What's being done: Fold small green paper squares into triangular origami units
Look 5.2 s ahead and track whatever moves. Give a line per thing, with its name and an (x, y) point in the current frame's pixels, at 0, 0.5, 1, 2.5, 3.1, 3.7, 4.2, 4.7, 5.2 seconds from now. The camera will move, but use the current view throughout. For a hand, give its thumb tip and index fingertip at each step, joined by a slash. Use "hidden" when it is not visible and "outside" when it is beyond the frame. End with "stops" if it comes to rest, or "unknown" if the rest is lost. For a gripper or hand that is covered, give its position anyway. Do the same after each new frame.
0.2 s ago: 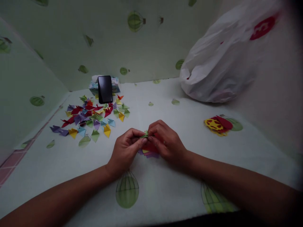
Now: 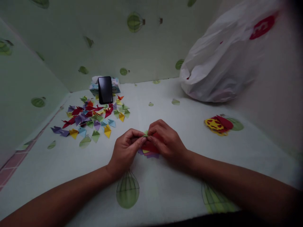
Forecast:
left hand: (148, 138)/(145, 137) (147, 138)/(145, 136) (145, 135)/(143, 135) (145, 138)/(147, 136) (145, 137)/(144, 138) (145, 135)/(143, 137) (144, 136)/(143, 134) (142, 138)/(144, 140) (139, 134)/(138, 129)
right hand: (150, 135)/(150, 139) (151, 135)/(149, 139) (153, 131)/(150, 135) (148, 136)/(149, 139) (147, 137)/(148, 141) (150, 135)/(148, 139) (150, 134)/(149, 133) (148, 133)/(151, 128) (152, 130)/(154, 129)

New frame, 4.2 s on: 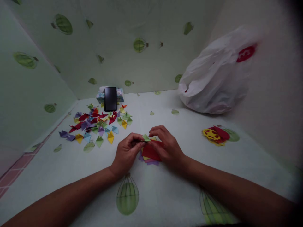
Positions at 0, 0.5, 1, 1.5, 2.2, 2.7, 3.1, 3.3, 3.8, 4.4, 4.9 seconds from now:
small green origami paper: (146, 139) (146, 140) (147, 136) (144, 139) (146, 143) (147, 145) (147, 143) (147, 141) (145, 141) (148, 145) (148, 142)
left hand: (145, 143)/(144, 141) (143, 144)/(145, 146) (140, 140)/(140, 136) (146, 145)/(143, 135) (148, 145)/(145, 144) (149, 144)/(146, 146) (149, 146)/(146, 144) (146, 146)/(145, 144) (143, 146)/(143, 144) (143, 147)/(146, 147) (143, 146)/(145, 145)

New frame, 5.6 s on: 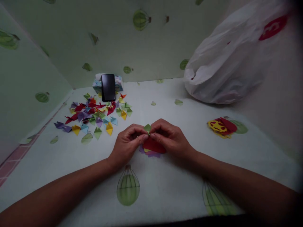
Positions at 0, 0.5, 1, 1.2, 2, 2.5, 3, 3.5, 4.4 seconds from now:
left hand: (148, 136)/(147, 135) (146, 134)/(145, 135) (145, 136)/(143, 138) (146, 137)/(144, 139) (145, 137)/(142, 139) (145, 138)/(142, 140) (147, 138)/(142, 140) (149, 136)/(140, 130) (147, 136)/(141, 128)
right hand: (150, 135)/(150, 136) (150, 136)/(151, 134) (151, 138)/(154, 138) (151, 138)/(155, 139) (149, 139)/(154, 132) (148, 139)/(154, 131) (150, 138)/(154, 130) (150, 137)/(155, 129) (148, 134)/(153, 138)

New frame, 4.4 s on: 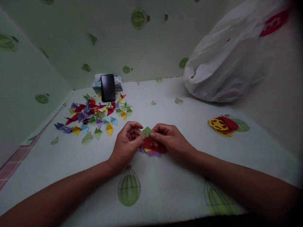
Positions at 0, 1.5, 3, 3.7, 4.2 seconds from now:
small green origami paper: (147, 132) (147, 137) (149, 138) (148, 140) (149, 137)
left hand: (147, 135)/(141, 128) (150, 134)/(150, 138) (149, 137)/(146, 134) (145, 138)/(145, 137) (150, 139)/(148, 136)
right hand: (148, 133)/(153, 138) (153, 136)/(146, 138) (152, 136)/(151, 134) (154, 137)/(152, 137) (157, 137)/(153, 138)

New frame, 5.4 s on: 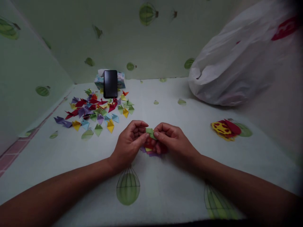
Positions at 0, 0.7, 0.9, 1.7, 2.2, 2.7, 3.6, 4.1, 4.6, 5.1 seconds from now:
left hand: (150, 135)/(147, 127) (150, 134)/(148, 129) (150, 134)/(148, 128) (150, 136)/(146, 128) (151, 136)/(147, 127) (151, 136)/(149, 131) (153, 136)/(148, 137) (153, 136)/(146, 131) (150, 134)/(145, 127) (149, 134)/(144, 127)
right hand: (151, 133)/(156, 137) (151, 136)/(157, 139) (151, 136)/(156, 140) (151, 135)/(155, 140) (152, 132)/(156, 137) (152, 131)/(156, 136) (151, 135)/(156, 139) (151, 135)/(156, 140) (150, 134)/(152, 144) (148, 138)/(155, 147)

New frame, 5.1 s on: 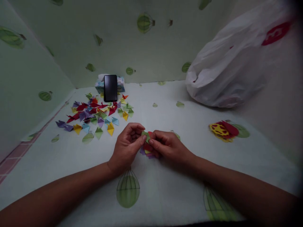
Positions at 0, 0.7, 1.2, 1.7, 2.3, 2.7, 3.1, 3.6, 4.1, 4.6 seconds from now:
small green origami paper: (146, 136) (146, 135) (148, 136) (149, 137) (149, 138) (151, 136) (150, 134) (151, 135) (152, 138) (151, 139)
left hand: (148, 136)/(143, 130) (147, 136)/(143, 127) (151, 137)/(146, 136) (151, 138)/(147, 135) (151, 137)/(147, 138) (150, 137)/(148, 138) (151, 136)/(147, 137) (151, 136)/(150, 140) (150, 140)/(151, 143) (151, 140)/(149, 139)
right hand: (147, 141)/(154, 149) (147, 141)/(155, 150) (151, 136)/(154, 138) (151, 137)/(153, 135) (152, 136)/(151, 135) (152, 135)/(151, 132) (151, 134)/(151, 132) (151, 135)/(150, 133) (151, 141)/(156, 142) (151, 140)/(155, 143)

